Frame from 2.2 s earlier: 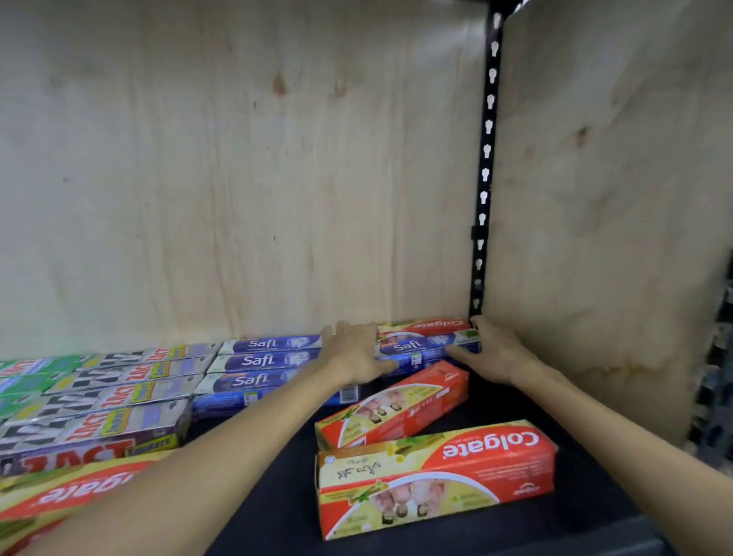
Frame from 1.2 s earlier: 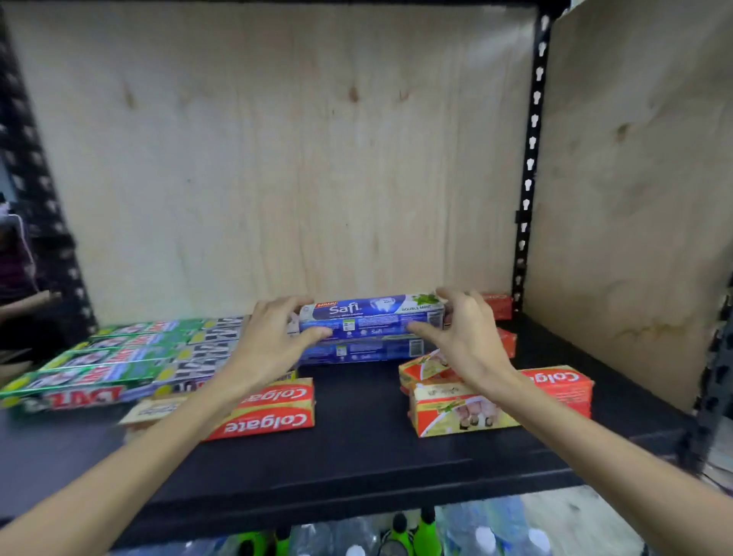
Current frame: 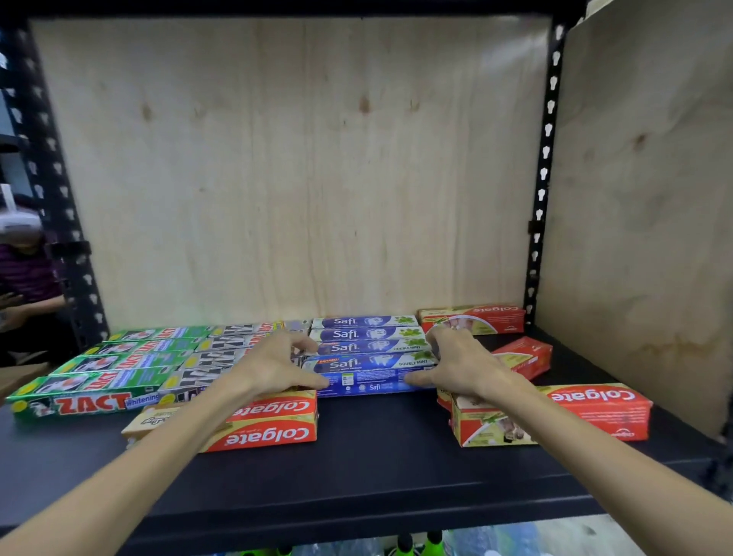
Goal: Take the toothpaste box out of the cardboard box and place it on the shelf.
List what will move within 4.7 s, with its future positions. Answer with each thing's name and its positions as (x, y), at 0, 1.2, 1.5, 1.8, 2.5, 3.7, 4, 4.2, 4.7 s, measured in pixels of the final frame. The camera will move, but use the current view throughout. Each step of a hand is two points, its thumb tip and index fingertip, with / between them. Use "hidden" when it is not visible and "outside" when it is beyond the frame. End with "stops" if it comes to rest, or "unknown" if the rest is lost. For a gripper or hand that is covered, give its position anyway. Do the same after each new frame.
blue Safi toothpaste box: (369, 374) (352, 375) stops
red and yellow Colgate toothpaste box: (472, 320) (478, 321) (479, 325) (482, 326) (481, 321) (469, 271) (465, 290) (469, 300) (467, 322)
left hand: (327, 381)/(321, 351) (428, 310)/(424, 305) (431, 302)/(427, 308) (465, 337)/(443, 318) (442, 302)/(433, 305) (467, 278)/(454, 269) (462, 289)/(427, 274) (447, 299)/(428, 291) (442, 318)/(419, 305)
right hand: (404, 376)/(429, 349) (515, 315)/(524, 310) (518, 314)/(528, 302) (517, 324)/(524, 312) (522, 310)/(520, 307) (483, 302)/(494, 274) (483, 320)/(484, 294) (493, 316)/(489, 295) (493, 323)/(487, 307)

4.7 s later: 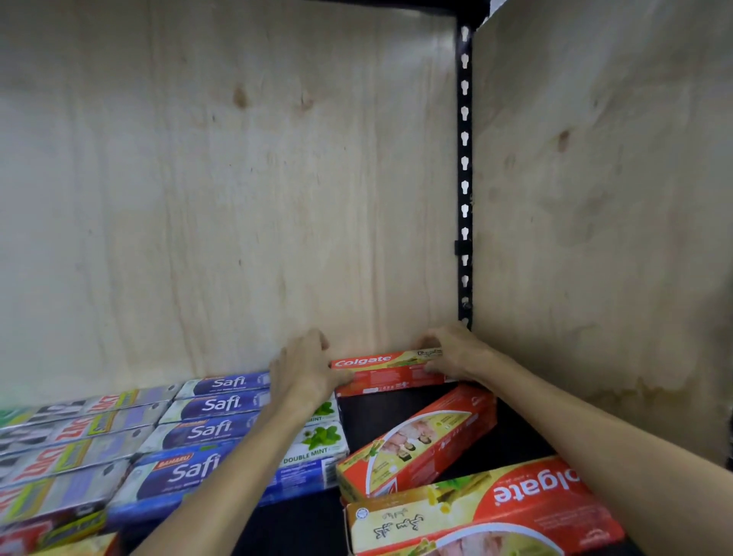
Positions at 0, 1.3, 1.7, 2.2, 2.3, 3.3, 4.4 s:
red and yellow Colgate toothpaste box: (387, 371) (397, 360) stops
red and yellow Colgate toothpaste box: (418, 443) (436, 411) (419, 407) (425, 404) (425, 403) (426, 406) (403, 385)
left hand: (359, 367)/(331, 351) (447, 397)/(448, 396) (411, 406)/(400, 389) (396, 385)/(398, 388) (404, 389)/(402, 388) (407, 418)/(395, 376) (385, 378)/(377, 361)
right hand: (424, 367)/(417, 346) (481, 422)/(460, 382) (452, 395)/(436, 367) (471, 401)/(479, 358) (472, 397)/(488, 382) (445, 420)/(414, 376) (428, 378)/(446, 348)

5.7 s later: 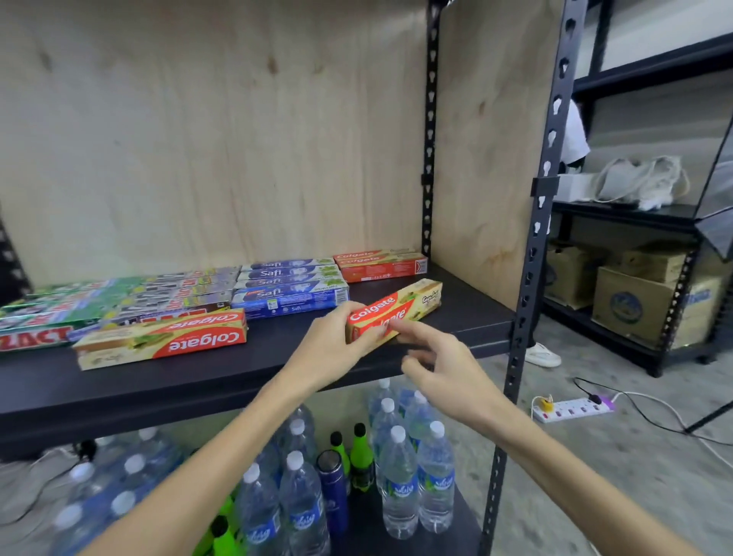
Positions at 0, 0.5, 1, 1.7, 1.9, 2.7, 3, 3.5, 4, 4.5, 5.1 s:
red and yellow Colgate toothpaste box: (395, 311) (364, 310) (361, 308) (413, 300) (402, 290) (386, 278) stops
red and yellow Colgate toothpaste box: (163, 338) (163, 338) (163, 338) (163, 338) (163, 338) (163, 338) (163, 338) (163, 338) (176, 338) (153, 369) (233, 359)
left hand: (389, 323)/(375, 308) (324, 314)/(325, 293) (307, 292)/(308, 308) (380, 296)/(371, 291) (375, 288)/(361, 288) (358, 280)/(346, 263) (371, 283)/(348, 252) (249, 317)/(221, 277) (107, 350)/(103, 333) (159, 390)/(145, 365) (173, 389)/(180, 353)
right hand: (407, 358)/(390, 321) (410, 296)/(412, 277) (407, 308)/(409, 288) (452, 295)/(458, 275) (440, 287)/(441, 267) (414, 268)/(426, 243) (411, 275)/(424, 244) (314, 322)/(325, 281) (219, 336)/(225, 304) (182, 367)/(178, 381) (254, 355)/(269, 315)

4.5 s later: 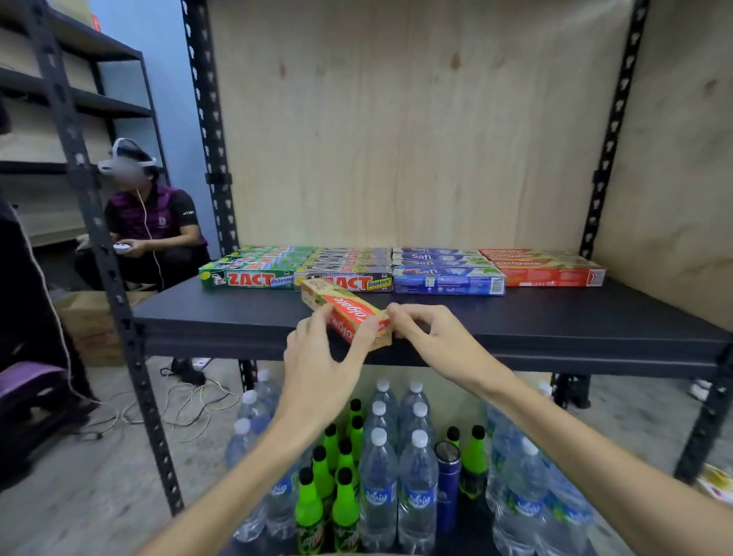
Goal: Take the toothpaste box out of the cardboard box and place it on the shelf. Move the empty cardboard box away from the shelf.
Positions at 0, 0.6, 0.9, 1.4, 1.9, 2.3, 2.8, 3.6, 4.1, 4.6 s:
red and yellow Colgate toothpaste box: (346, 313) (404, 320) (485, 311) (570, 296) (553, 282) (551, 281) (562, 281) (562, 281) hidden hidden
left hand: (373, 322)/(348, 306) (376, 327)/(373, 302) (455, 313)/(446, 286) (547, 293)/(536, 272) (527, 283)/(514, 261) (530, 287)/(507, 257) (524, 291)/(488, 251) (408, 443)/(378, 385) outside outside
right hand: (387, 310)/(374, 324) (431, 317)/(439, 287) (517, 312)/(520, 286) (600, 301)/(606, 276) (578, 285)/(598, 246) (578, 283)/(602, 261) (580, 291)/(613, 250) (535, 455)/(569, 412) outside outside

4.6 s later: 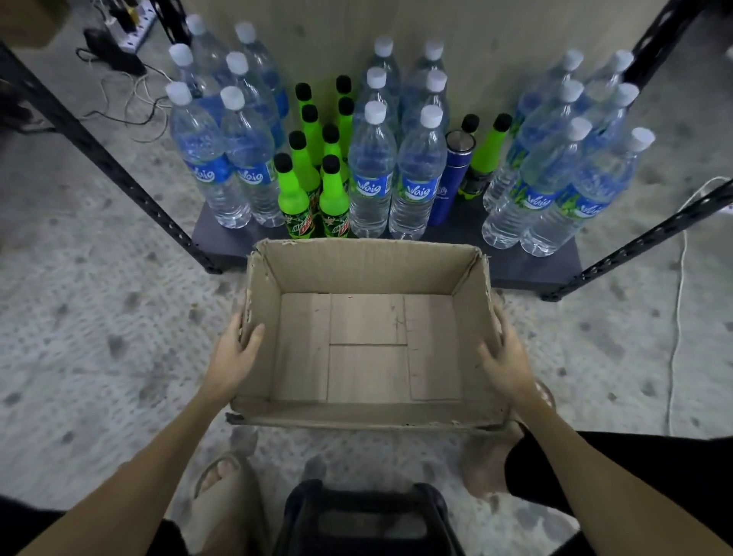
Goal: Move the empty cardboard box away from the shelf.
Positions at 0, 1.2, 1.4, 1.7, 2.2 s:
open brown cardboard box: (369, 338) (315, 362) (191, 397) outside outside
left hand: (263, 325)/(248, 298) (211, 347)/(214, 353) (154, 371)/(159, 385) (60, 429)/(61, 450) outside
right hand: (482, 345)/(498, 306) (451, 336)/(447, 341) (408, 328)/(408, 333) (319, 311)/(327, 318) (173, 334)/(185, 338)

